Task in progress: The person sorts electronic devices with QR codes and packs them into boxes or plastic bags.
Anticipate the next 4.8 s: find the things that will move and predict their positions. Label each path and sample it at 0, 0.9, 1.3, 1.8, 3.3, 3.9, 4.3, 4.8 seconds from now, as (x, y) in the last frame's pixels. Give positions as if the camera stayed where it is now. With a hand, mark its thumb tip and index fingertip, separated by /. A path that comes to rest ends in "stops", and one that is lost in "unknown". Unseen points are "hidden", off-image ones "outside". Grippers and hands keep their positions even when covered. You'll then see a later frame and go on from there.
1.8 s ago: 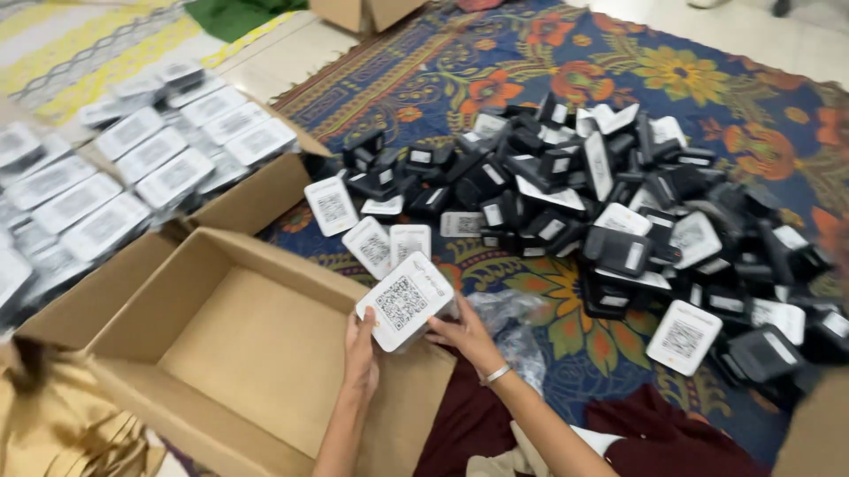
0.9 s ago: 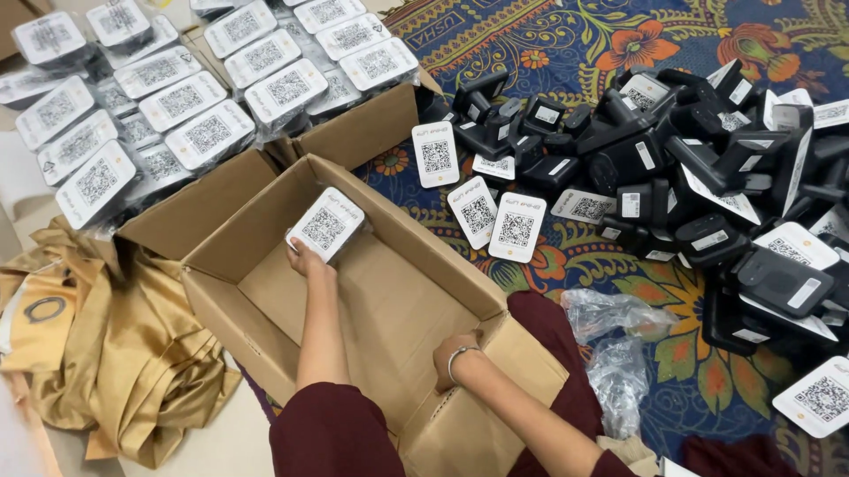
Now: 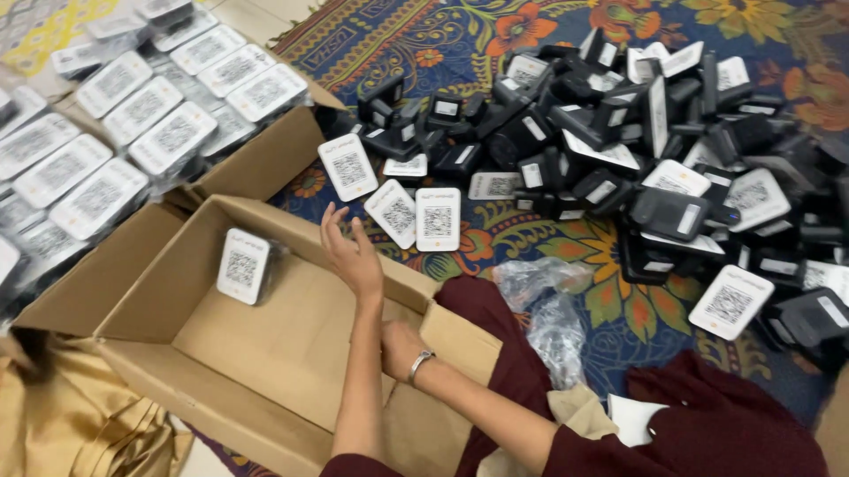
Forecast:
clear plastic bag: (540, 281) (540, 281) (537, 264) (570, 253) (679, 362) (684, 395) (635, 325) (647, 323)
left hand: (352, 221)/(345, 213) (610, 288)/(613, 280) (574, 269)/(571, 252) (591, 266)/(593, 251) (777, 450)/(820, 447) (673, 321)/(651, 323) (579, 253)/(573, 250) (715, 365)/(725, 335)
right hand: (373, 348)/(370, 341) (657, 345)/(656, 330) (647, 336)/(645, 321) (672, 328)/(667, 312) (741, 366)/(680, 311) (761, 438)/(667, 325) (727, 413)/(711, 321) (660, 384)/(713, 322)

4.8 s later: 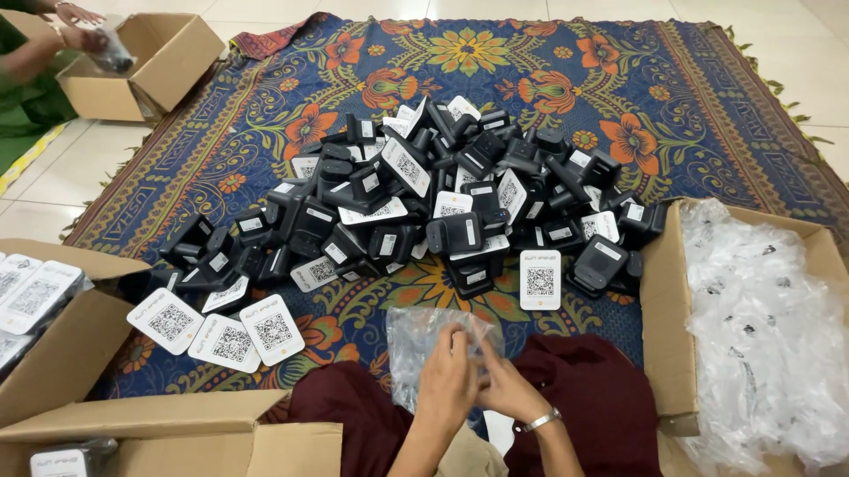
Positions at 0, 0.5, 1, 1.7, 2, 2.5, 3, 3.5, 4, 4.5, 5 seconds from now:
black device with white QR face: (540, 280) (543, 282) (536, 287) (489, 340) (529, 350) (455, 370) (440, 376) (448, 391) (448, 385) (451, 388) (459, 391)
clear plastic bag: (431, 347) (455, 344) (393, 353) (398, 346) (429, 360) (415, 364) (437, 378) (447, 375) (451, 364) (451, 371) (459, 380)
left hand: (474, 362)/(466, 334) (451, 353)/(463, 344) (393, 356)/(405, 339) (382, 357)/(385, 329) (416, 356)/(425, 327) (448, 371)/(462, 332) (478, 383)/(486, 339) (417, 364)/(439, 344) (414, 303)/(414, 290) (442, 328)/(450, 327) (454, 340)/(451, 330)
right hand: (468, 393)/(479, 319) (525, 314)/(541, 306) (509, 307)/(557, 295) (521, 349)/(521, 342) (571, 334)/(541, 324) (486, 363)/(485, 355) (466, 366)/(475, 359) (496, 364)/(473, 362) (523, 331)/(528, 318) (476, 356)/(475, 347) (467, 345)/(464, 342)

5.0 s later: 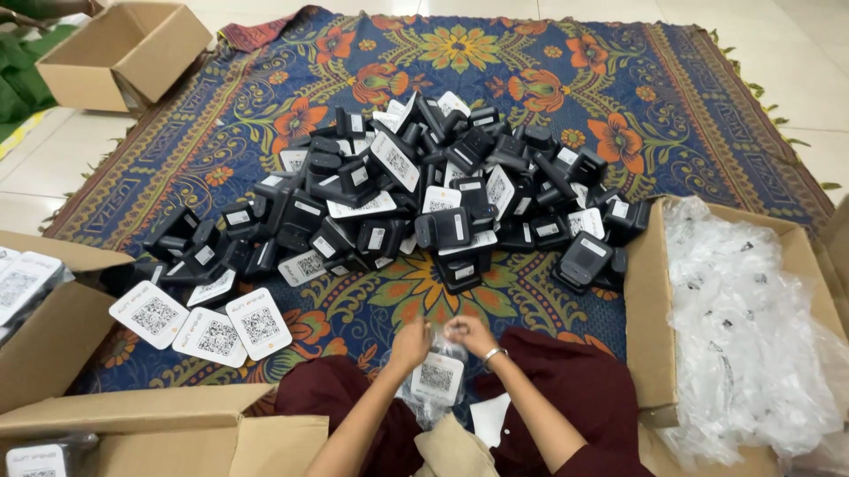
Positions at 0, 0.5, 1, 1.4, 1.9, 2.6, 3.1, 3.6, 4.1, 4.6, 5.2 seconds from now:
black device with white QR face: (436, 378) (449, 368) (366, 315) (153, 430) (128, 459) (116, 455) (105, 452) stops
clear plastic bag: (436, 367) (443, 364) (367, 311) (155, 424) (133, 457) (120, 452) (110, 449) stops
clear plastic bag: (416, 376) (416, 376) (416, 376) (416, 376) (416, 376) (416, 376) (416, 376) (439, 345) (417, 356) (413, 331) (464, 331)
left hand: (434, 328)/(431, 319) (463, 354)/(451, 333) (337, 318)/(353, 313) (130, 452)/(157, 426) outside (113, 463)/outside (321, 339)/(312, 330) (425, 333)/(422, 331) (399, 328)/(397, 329) (418, 319)/(416, 318) (503, 389)/(507, 379)
right hand: (446, 334)/(444, 331) (465, 333)/(464, 336) (415, 311)/(413, 295) (193, 433)/(201, 377) outside/(188, 440) (200, 472)/(192, 446) (357, 393)/(362, 351) (431, 377)/(446, 340) (409, 376)/(404, 327) (434, 344)/(435, 336) (470, 327)/(460, 302)

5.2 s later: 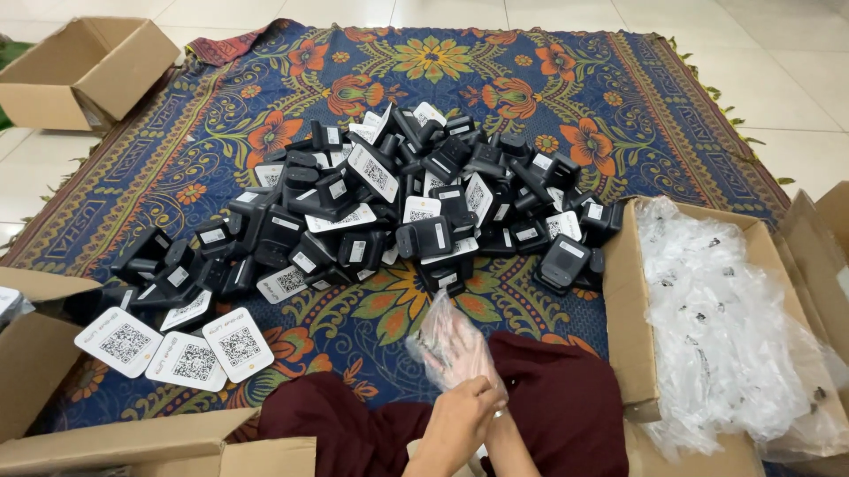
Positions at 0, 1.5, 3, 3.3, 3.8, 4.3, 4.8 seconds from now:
black device with white QR face: (424, 238) (424, 238) (424, 251) (415, 301) (442, 335) (479, 292) (476, 327)
clear plastic bag: (454, 351) (428, 341) (358, 357) (377, 357) (361, 353) (395, 333) (423, 339)
left hand: (498, 411)/(501, 399) (470, 345)/(443, 314) (373, 360)/(387, 348) (387, 352)/(390, 349) (375, 373)/(365, 358) (366, 330)/(365, 326) (414, 320)/(404, 320)
right hand: (460, 346)/(448, 320) (433, 387)/(456, 318) (439, 258)/(444, 261) (427, 325)/(431, 308) (459, 350)/(453, 351) (488, 318)/(493, 304) (518, 310)/(496, 306)

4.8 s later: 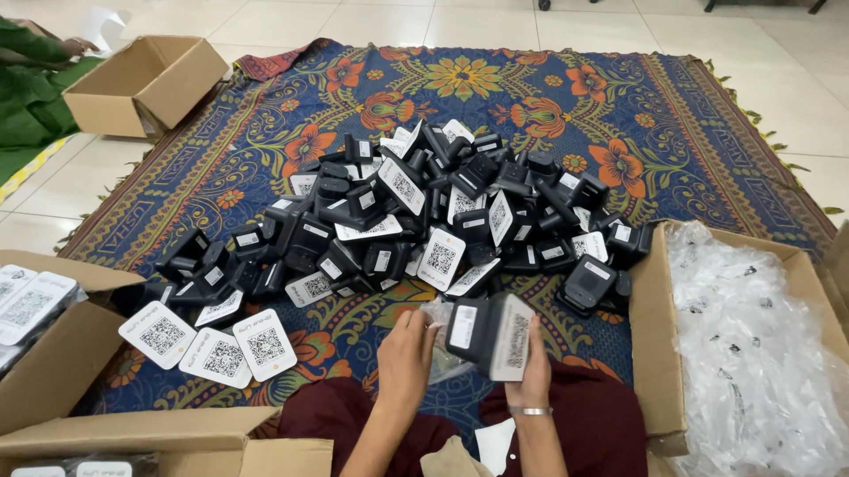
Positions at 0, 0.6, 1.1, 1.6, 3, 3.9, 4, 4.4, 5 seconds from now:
black device with white QR face: (494, 335) (465, 335) (433, 357) (410, 347) (451, 399) (455, 397) (458, 403) (463, 399) (379, 340)
clear plastic bag: (440, 342) (402, 330) (382, 359) (420, 348) (460, 376) (455, 383) (459, 390) (463, 392) (380, 336)
left hand: (432, 323)/(423, 323) (443, 335)/(437, 331) (431, 325)/(428, 315) (497, 377)/(502, 364) (416, 328)/(417, 328) (455, 350)/(452, 335) (456, 351)/(446, 329) (475, 390)/(461, 367) (347, 341)/(348, 334)
right hand: (536, 320)/(514, 315) (499, 328)/(480, 337) (465, 350)/(454, 339) (461, 360)/(450, 362) (517, 348)/(505, 334) (464, 358)/(463, 345) (465, 360)/(465, 350) (479, 358)/(479, 359) (406, 348)/(412, 332)

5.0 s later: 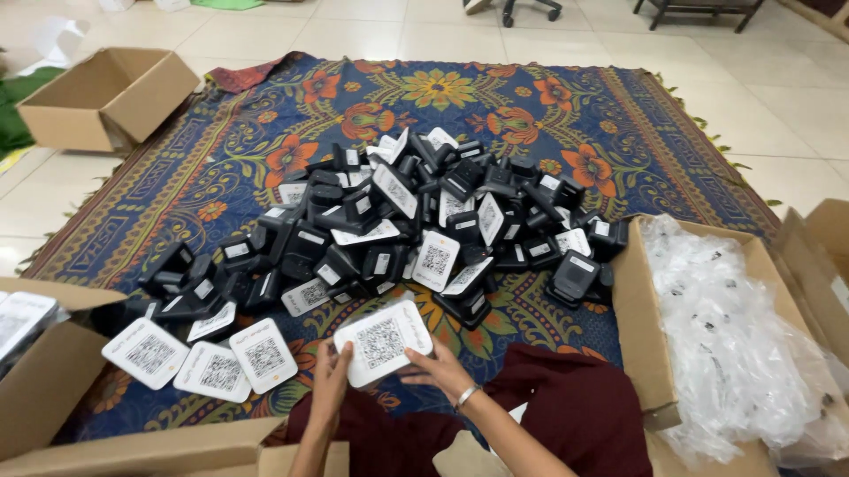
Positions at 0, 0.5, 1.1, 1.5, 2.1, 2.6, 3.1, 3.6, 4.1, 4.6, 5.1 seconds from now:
black device with white QR face: (382, 342) outside outside outside hidden hidden hidden outside stops
clear plastic bag: (383, 338) outside outside outside hidden hidden hidden outside stops
clear plastic bag: hidden hidden hidden hidden hidden hidden (678, 343) (420, 292) (325, 342) (376, 339) (367, 348)
crumpled clear plastic bags: hidden hidden hidden hidden hidden (703, 362) (673, 332) (411, 305) (228, 367) (231, 424) (231, 424)
left hand: (347, 346)/(346, 340) outside outside outside (334, 320)/(322, 299) (639, 362)/(651, 333) (608, 354)/(611, 325) (424, 328)/(399, 297) (209, 379)/(212, 336) (339, 340)/(320, 319) (340, 329)/(347, 337)
right hand: (408, 349)/(411, 334) outside/(158, 453) outside/(194, 462) outside (478, 320)/(474, 299) (684, 347)/(730, 318) (663, 345)/(669, 314) (410, 347)/(415, 314) (309, 383)/(319, 334) (363, 384)/(368, 347) (405, 362)/(413, 332)

